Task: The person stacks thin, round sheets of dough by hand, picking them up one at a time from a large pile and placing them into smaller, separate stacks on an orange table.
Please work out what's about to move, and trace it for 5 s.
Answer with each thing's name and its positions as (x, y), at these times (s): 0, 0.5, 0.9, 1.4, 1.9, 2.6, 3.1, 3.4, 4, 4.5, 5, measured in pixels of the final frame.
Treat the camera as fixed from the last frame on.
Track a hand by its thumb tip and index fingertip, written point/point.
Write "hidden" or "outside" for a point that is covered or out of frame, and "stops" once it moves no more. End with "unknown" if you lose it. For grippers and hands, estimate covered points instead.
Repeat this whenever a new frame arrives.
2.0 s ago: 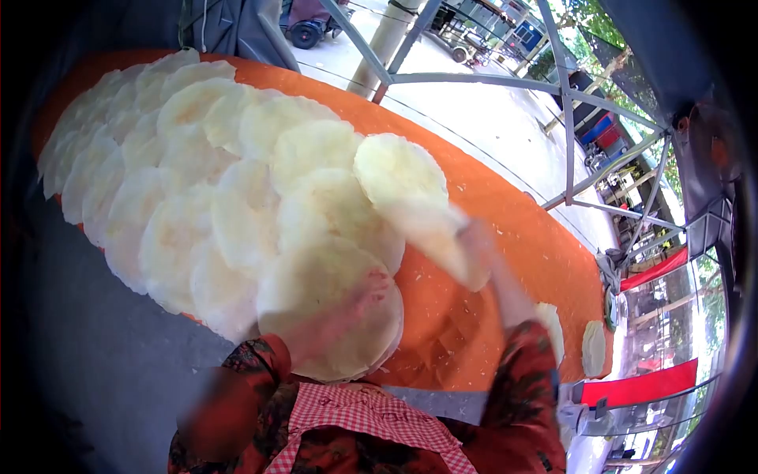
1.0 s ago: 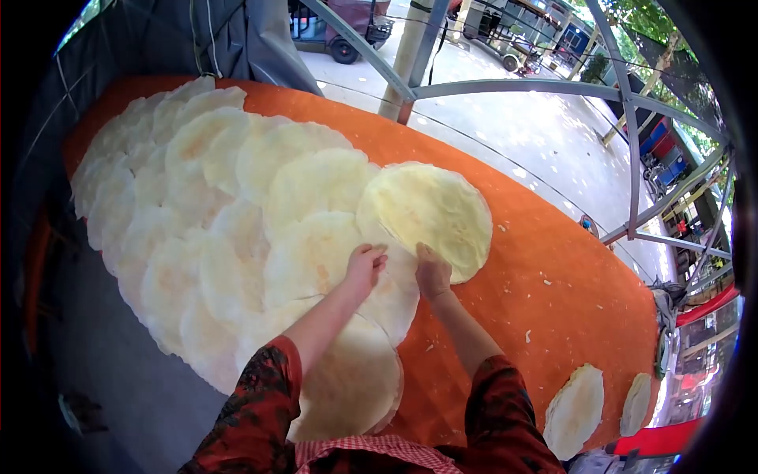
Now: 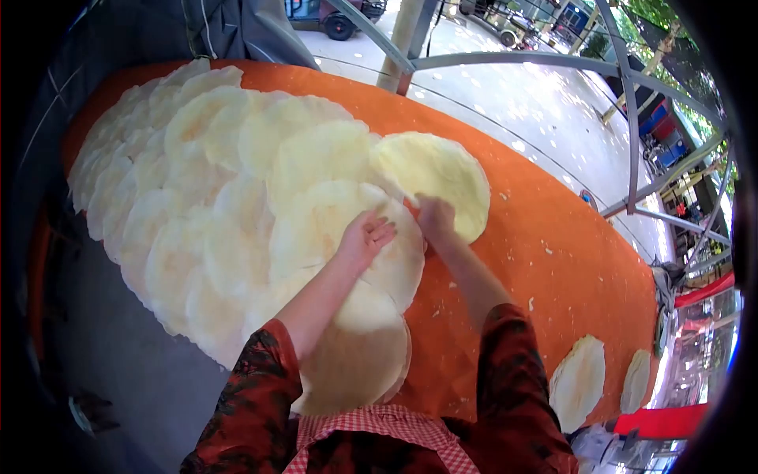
stack of round dough sheets: (431, 185) (397, 308) (399, 311) (403, 315) (493, 356) (482, 375) (495, 390) (493, 387) (489, 373) (482, 385) (479, 398)
left hand: (370, 210)/(381, 214) (346, 337)/(344, 317) (350, 339)/(348, 316) (355, 330)/(355, 318) (399, 368)/(407, 347) (436, 381)/(427, 369) (451, 389)/(452, 380) (459, 380)/(458, 370) (464, 365)/(459, 350) (454, 430)/(458, 422) (434, 431)/(428, 412)
right hand: (422, 205)/(422, 207) (386, 373)/(385, 360) (460, 328)/(476, 318) (366, 374)/(375, 355) (566, 382)/(570, 365) (513, 394)/(514, 388) (525, 408)/(527, 391) (518, 404)/(525, 388) (523, 382)/(516, 377) (495, 421)/(488, 413) (523, 402)/(515, 392)

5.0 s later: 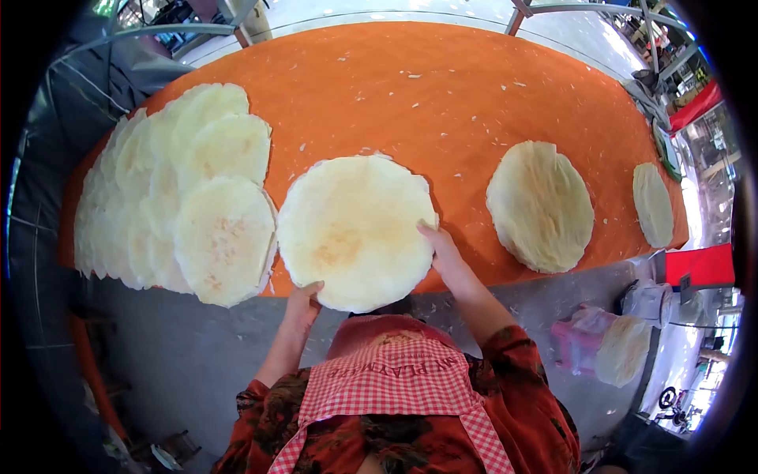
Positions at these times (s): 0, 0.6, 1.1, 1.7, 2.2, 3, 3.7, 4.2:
stack of round dough sheets: (356, 233) (376, 224) (366, 226) (364, 228) (581, 184) (556, 205) (558, 201) (468, 188)
left hand: (322, 285)/(317, 268) (330, 263)/(321, 242) (317, 261)/(315, 241) (307, 266)/(296, 235) (507, 169)/(499, 131) (512, 184)/(502, 165) (509, 201)/(495, 173) (545, 270)/(553, 240)
right hand: (419, 226)/(413, 220) (432, 227)/(435, 223) (447, 217)/(433, 214) (421, 225)/(423, 203) (609, 223)/(615, 210) (583, 248)/(585, 238) (591, 205)/(602, 201) (556, 186)/(562, 165)

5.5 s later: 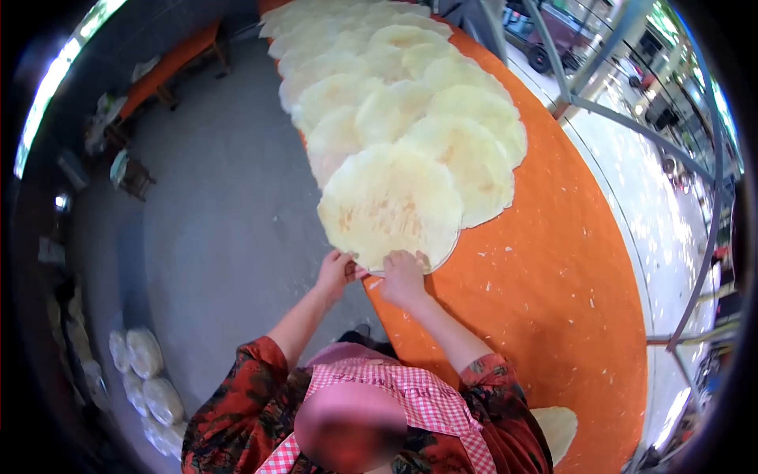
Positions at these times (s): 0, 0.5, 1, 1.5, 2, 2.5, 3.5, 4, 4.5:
stack of round dough sheets: (391, 207) (401, 172) (449, 162) (452, 162) (455, 161) (443, 148) (478, 116) (476, 113) (431, 118)
left hand: (350, 255)/(354, 254) (358, 209)/(364, 209) (387, 171)/(390, 166) (397, 158)/(400, 160) (402, 162)/(408, 158) (406, 165)/(413, 164) (425, 105)/(425, 107) (433, 101)/(436, 104) (384, 113)/(398, 126)
right hand: (387, 277)/(389, 265) (435, 168)/(439, 176) (457, 191)/(451, 182) (434, 200)/(448, 182) (401, 172)/(424, 158) (410, 163)/(413, 158) (458, 135)/(458, 133) (441, 128)/(453, 117) (392, 143)/(401, 132)

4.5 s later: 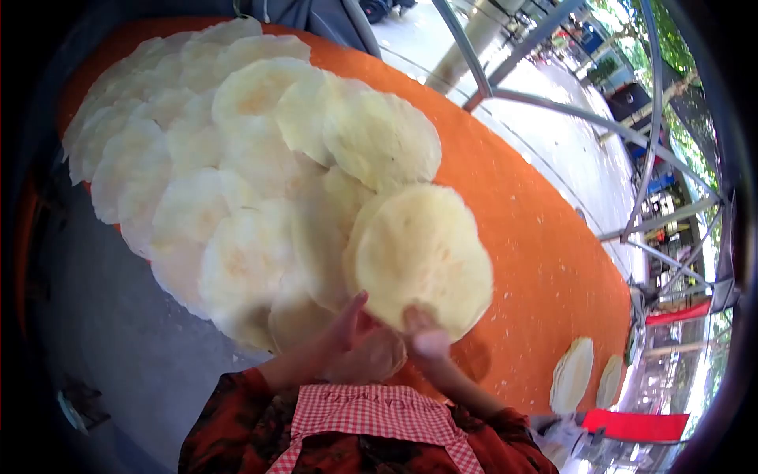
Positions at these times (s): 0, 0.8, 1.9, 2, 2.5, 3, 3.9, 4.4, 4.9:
stack of round dough sheets: (422, 261) (405, 295) (459, 331) (458, 330) (462, 332) (467, 343) (509, 363) (602, 385) (576, 380)
left hand: (372, 296)/(387, 289) (371, 333)/(371, 318) (424, 351)/(423, 336) (420, 349)/(418, 333) (432, 347)/(428, 334) (429, 363)/(419, 346) (488, 375)/(491, 353) (596, 395)/(599, 383) (566, 388)/(565, 382)
right hand: (410, 327)/(410, 309) (455, 281)/(469, 265) (491, 364)/(488, 355) (503, 362)/(496, 356) (505, 341)/(503, 335) (519, 351)/(506, 348) (534, 378)/(538, 368) (613, 394)/(616, 386) (589, 391)/(589, 384)

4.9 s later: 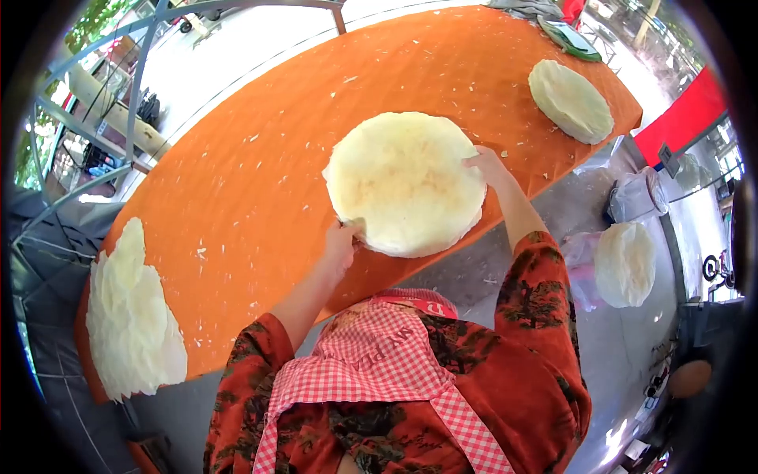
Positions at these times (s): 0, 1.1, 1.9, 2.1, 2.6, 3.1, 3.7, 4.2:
stack of round dough sheets: (405, 184) (383, 177) stops
stack of round dough sheets: (129, 249) (129, 249) (129, 249) (129, 249) (129, 249) (128, 279) (145, 309) (149, 334)
left hand: (359, 224)/(355, 217) (378, 247)/(385, 227) (186, 382)/(187, 382) (195, 376)/(194, 376) (152, 367)/(150, 364) (139, 353)/(141, 348) (137, 349)/(139, 345) (156, 371)/(156, 369)
right hand: (464, 163)/(460, 154) (423, 187)/(430, 158) (251, 239)/(248, 227) (188, 267)/(185, 258) (130, 293)/(125, 284) (121, 305)/(116, 303) (146, 342)/(138, 336) (150, 371)/(145, 363)

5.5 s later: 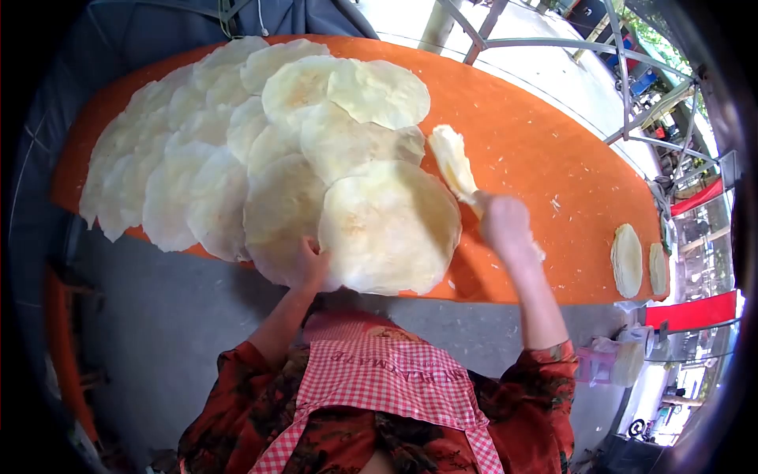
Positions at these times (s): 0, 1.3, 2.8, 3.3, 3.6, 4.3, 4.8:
stack of round dough sheets: (464, 178) (390, 224) (408, 210) (432, 235) (435, 236) (472, 235) (473, 236)
left hand: (328, 252)/(314, 242) (331, 251)/(334, 238) (360, 239)/(358, 214) (377, 230)/(380, 224) (388, 233)/(386, 222) (449, 224)/(447, 214) (431, 229)/(426, 219)
right hand: (488, 213)/(478, 202) (353, 264)/(355, 253) (398, 170)/(402, 154) (484, 261)/(482, 253) (491, 255)/(493, 244) (528, 235)/(533, 234) (522, 223)/(536, 221)

